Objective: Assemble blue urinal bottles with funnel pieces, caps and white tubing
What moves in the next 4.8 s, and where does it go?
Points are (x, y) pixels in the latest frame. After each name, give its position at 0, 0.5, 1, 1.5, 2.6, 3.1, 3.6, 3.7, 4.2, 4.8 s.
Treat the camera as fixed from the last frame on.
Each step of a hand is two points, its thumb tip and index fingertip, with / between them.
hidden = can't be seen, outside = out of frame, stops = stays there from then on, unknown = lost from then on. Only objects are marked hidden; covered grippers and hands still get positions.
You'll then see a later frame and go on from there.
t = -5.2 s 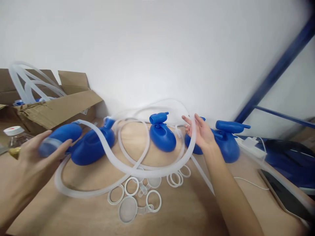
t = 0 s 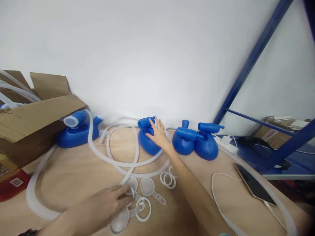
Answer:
blue urinal bottle with funnel: (149, 140) (150, 143) (152, 151) (153, 154) (154, 157) (154, 158) stops
white tube with clear connector cap: (109, 149) (109, 149) (109, 149) (109, 149) (109, 149) (109, 149) (111, 151) (112, 152) (112, 152) (114, 141)
white plastic ring: (128, 195) (133, 185) (138, 131) (139, 132) (141, 134) (142, 134) (141, 133) stops
left hand: (120, 208)/(135, 202) (131, 195)/(136, 182) (142, 133)/(139, 128) (143, 135)/(141, 126) (145, 136)/(144, 130) (146, 139)/(144, 126) unknown
right hand: (148, 133)/(149, 119) (151, 134)/(146, 122) (145, 137)/(148, 123) (144, 138)/(147, 125) stops

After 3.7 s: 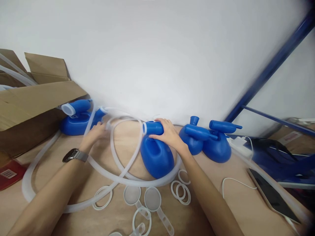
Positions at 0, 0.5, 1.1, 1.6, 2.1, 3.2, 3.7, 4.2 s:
blue urinal bottle with funnel: (157, 155) (157, 155) (156, 157) (156, 157) (157, 155) (159, 146) (158, 148) (158, 151)
white tube with clear connector cap: (113, 146) (113, 147) (113, 138) (114, 155) (113, 152) (114, 158) stops
white plastic ring: (145, 128) (144, 128) (143, 127) (144, 126) (146, 125) (147, 134) (152, 140) (155, 144)
white plastic ring: (102, 197) (102, 197) (102, 197) (102, 197) (102, 197) (102, 197) (109, 189) hidden
left hand: (109, 125)/(107, 127) (112, 121)/(110, 119) (140, 127)/(139, 114) (143, 133)/(141, 120) (128, 130)/(127, 120) (114, 149)/(121, 137) (93, 222)/(118, 198) unknown
right hand: (150, 135)/(154, 121) (152, 137)/(155, 122) (150, 135)/(154, 121) (150, 134)/(154, 121) (152, 134)/(156, 120) (155, 133)/(158, 115) (159, 127)/(154, 120) (159, 126)/(152, 127)

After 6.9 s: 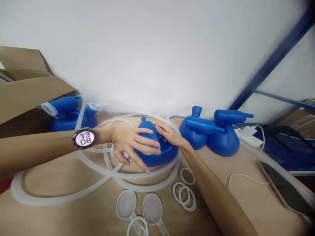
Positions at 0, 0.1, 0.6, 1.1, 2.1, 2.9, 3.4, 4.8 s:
white tube with clear connector cap: (106, 157) (106, 157) (106, 157) (106, 157) (105, 161) (106, 167) (106, 164) (106, 169)
left hand: (139, 152)/(143, 146) (134, 159)/(144, 152) (142, 122)/(142, 108) (126, 118)/(129, 117) (110, 146)/(114, 127) (124, 148)/(137, 132) (126, 150)/(136, 130) (128, 147)/(139, 134)
right hand: (153, 125)/(147, 125) (153, 125)/(146, 126) (152, 125)/(145, 123) (154, 126)/(149, 130) (156, 142)/(146, 120) (149, 153)/(148, 117) (149, 152)/(147, 118) (149, 146)/(150, 117)

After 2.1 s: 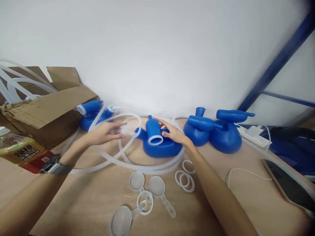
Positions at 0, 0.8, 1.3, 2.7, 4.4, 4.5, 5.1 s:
white tube with clear connector cap: (121, 147) (122, 151) (122, 150) (123, 152) (125, 157) stops
white plastic ring: (156, 140) (156, 138) (159, 138) (157, 136) (161, 137) stops
left hand: (126, 135)/(128, 123) (136, 138)/(146, 126) (137, 140)/(145, 125) (139, 136)/(147, 128) (146, 129)/(146, 135) (147, 130)/(145, 134) (146, 131)/(143, 134)
right hand: (160, 133)/(153, 117) (155, 144)/(155, 115) (155, 142)/(154, 115) (156, 139)/(156, 115) (154, 133)/(159, 126) (155, 133)/(159, 126) (155, 134)/(159, 129)

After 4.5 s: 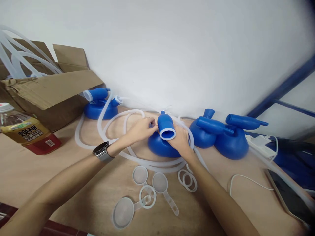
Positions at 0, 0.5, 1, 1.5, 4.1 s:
left hand: (156, 126)/(153, 129) (155, 126)/(151, 129) (156, 127)/(153, 130) (154, 127)/(149, 129) (117, 129)/(119, 122)
right hand: (162, 129)/(167, 123) (162, 131)/(166, 126) (160, 130)/(165, 125) (161, 130)/(167, 130) unknown

